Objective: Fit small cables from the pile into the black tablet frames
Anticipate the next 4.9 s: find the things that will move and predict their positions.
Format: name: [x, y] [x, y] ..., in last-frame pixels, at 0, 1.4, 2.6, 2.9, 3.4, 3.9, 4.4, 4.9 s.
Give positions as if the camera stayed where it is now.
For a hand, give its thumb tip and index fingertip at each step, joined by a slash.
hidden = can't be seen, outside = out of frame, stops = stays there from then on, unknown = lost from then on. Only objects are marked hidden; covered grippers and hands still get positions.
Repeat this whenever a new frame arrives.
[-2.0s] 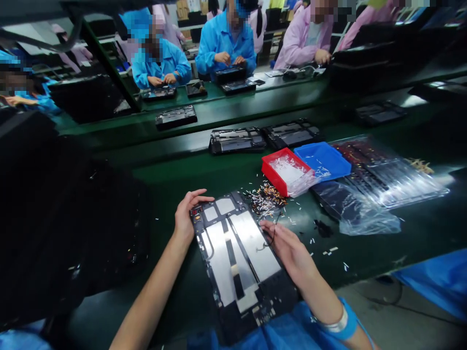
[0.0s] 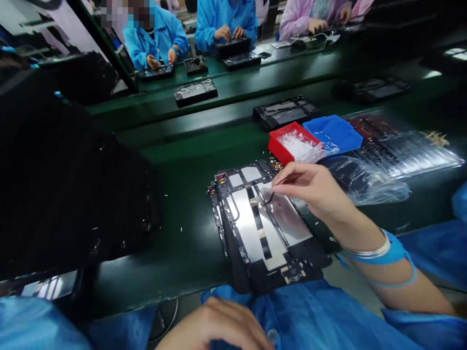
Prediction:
black tablet frame: [267, 224] [267, 224] [267, 224] [267, 224] [267, 224] [267, 224] [264, 222] [218, 170]
small black cable: [269, 195] [233, 203] [234, 198] [234, 198] [233, 196] [232, 193] hidden hidden
left hand: outside [213, 241]/[231, 226] [227, 241]/[242, 231] [226, 241]/[242, 229] [224, 238]/[241, 228] [226, 236]/[244, 224] [221, 242]/[222, 214] unknown
right hand: [269, 190]/[277, 186] [234, 203]/[235, 205] [235, 198]/[238, 199] [235, 197]/[237, 200] [235, 195]/[235, 197] [235, 193]/[235, 194] [292, 201]/[292, 196] [304, 197]/[295, 199]

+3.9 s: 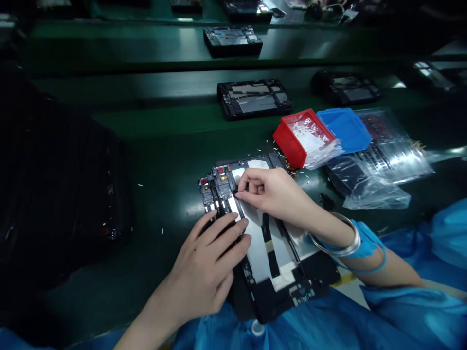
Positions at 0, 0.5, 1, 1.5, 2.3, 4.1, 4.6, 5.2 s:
black tablet frame: [270, 235] [276, 234] [203, 188] [59, 100] stops
black tablet frame: [254, 98] [254, 98] [254, 98] [254, 98] [254, 98] [254, 98] [254, 100] [260, 138]
small black cable: hidden hidden hidden hidden [282, 186] [318, 147] [322, 146] [350, 146]
left hand: [230, 258]/[253, 241] [222, 262]/[226, 228] unknown
right hand: [239, 194]/[241, 196] [310, 211]/[305, 201] [321, 206]/[308, 206] [326, 205]/[320, 211] [295, 179]/[288, 183] [327, 154]/[314, 151] [333, 153]/[317, 151] [352, 145]/[350, 143]

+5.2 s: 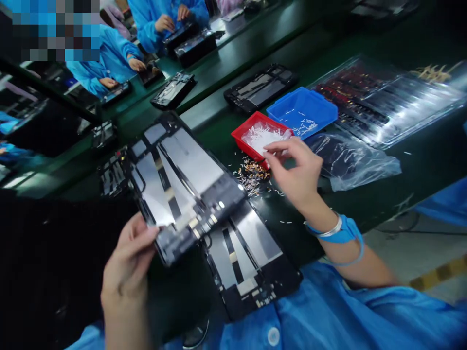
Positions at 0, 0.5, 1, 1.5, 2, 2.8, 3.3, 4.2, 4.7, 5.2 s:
black tablet frame: [179, 185] [245, 252] [245, 252] [245, 252] [245, 252] [245, 252] [245, 252] [193, 231] [145, 159] [145, 159]
black tablet frame: [261, 88] [261, 88] [261, 88] [261, 88] [261, 88] [261, 88] [261, 88] [261, 88] [261, 88] [231, 109]
small black cable: [264, 153] [205, 240] [192, 250] [198, 243] [199, 241] [199, 237] [198, 235] hidden hidden hidden
left hand: [167, 221]/[164, 212] [185, 284]/[189, 289] [198, 308]/[199, 274] [197, 298]/[199, 272] [199, 302]/[201, 271] [207, 304]/[207, 268] [208, 305]/[207, 268] [174, 298]/[159, 267] unknown
right hand: [267, 151]/[263, 151] [202, 243]/[209, 234] [193, 251]/[194, 251] [200, 244]/[202, 247] [200, 242]/[203, 245] [202, 237]/[202, 240] [200, 234]/[200, 237] [224, 226]/[218, 204] [251, 186]/[243, 188] [252, 188]/[247, 197]

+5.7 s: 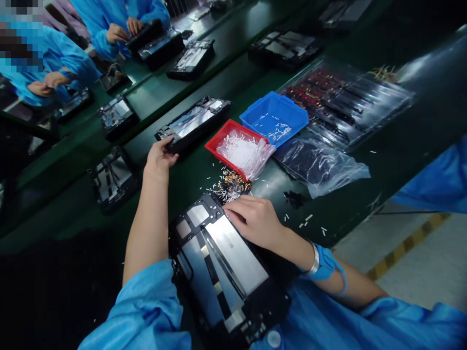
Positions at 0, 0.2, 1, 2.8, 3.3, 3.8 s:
black tablet frame: [193, 124] [169, 134] [202, 311] hidden hidden hidden
stack of black tablet frames: [228, 267] [228, 267] [236, 283] hidden hidden hidden
left hand: [169, 137]/[167, 136] [138, 161]/[134, 160] outside/[145, 336] unknown
right hand: [227, 208]/[223, 214] [226, 206]/[219, 202] [196, 259]/[202, 246] unknown

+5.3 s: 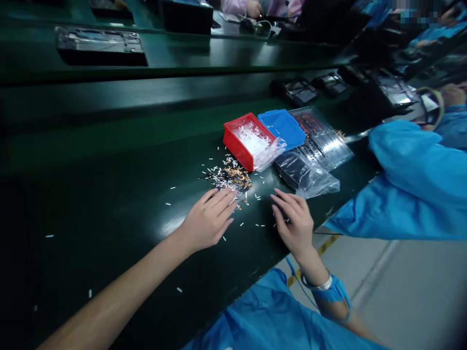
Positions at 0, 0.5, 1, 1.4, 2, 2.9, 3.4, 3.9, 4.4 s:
small black cable: hidden hidden [247, 223] [247, 237] [246, 207] stops
left hand: [232, 217]/[237, 206] [241, 230]/[247, 213] [245, 225]/[249, 234] [252, 237]/[240, 256] [240, 233]/[243, 218] [240, 237]/[242, 217] stops
right hand: [275, 207]/[267, 196] [281, 199]/[276, 200] [250, 222]/[249, 225] [250, 239]/[245, 239] [249, 208]/[247, 211] [249, 211]/[245, 208] [249, 208]/[247, 211] [247, 212]/[243, 210] [247, 220]/[241, 209]

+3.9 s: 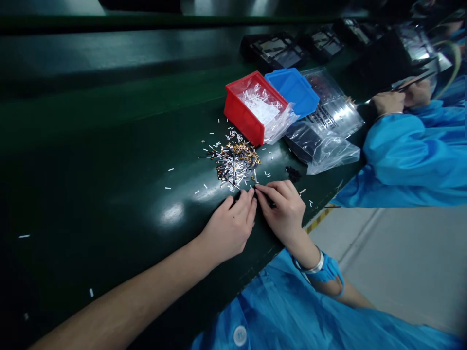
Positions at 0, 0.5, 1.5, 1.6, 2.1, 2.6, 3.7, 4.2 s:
left hand: [252, 221]/[255, 199] [252, 221]/[255, 198] [255, 218]/[259, 198] [257, 217]/[257, 194] [260, 220]/[259, 196] [258, 220]/[259, 198] [267, 222]/[259, 236] [271, 221]/[255, 236]
right hand: [260, 190]/[254, 189] [260, 199]/[252, 188] [263, 190]/[254, 180] [264, 192]/[254, 183] [297, 180]/[292, 179] [297, 176]/[293, 177] [269, 220]/[265, 222] [270, 228]/[266, 226]

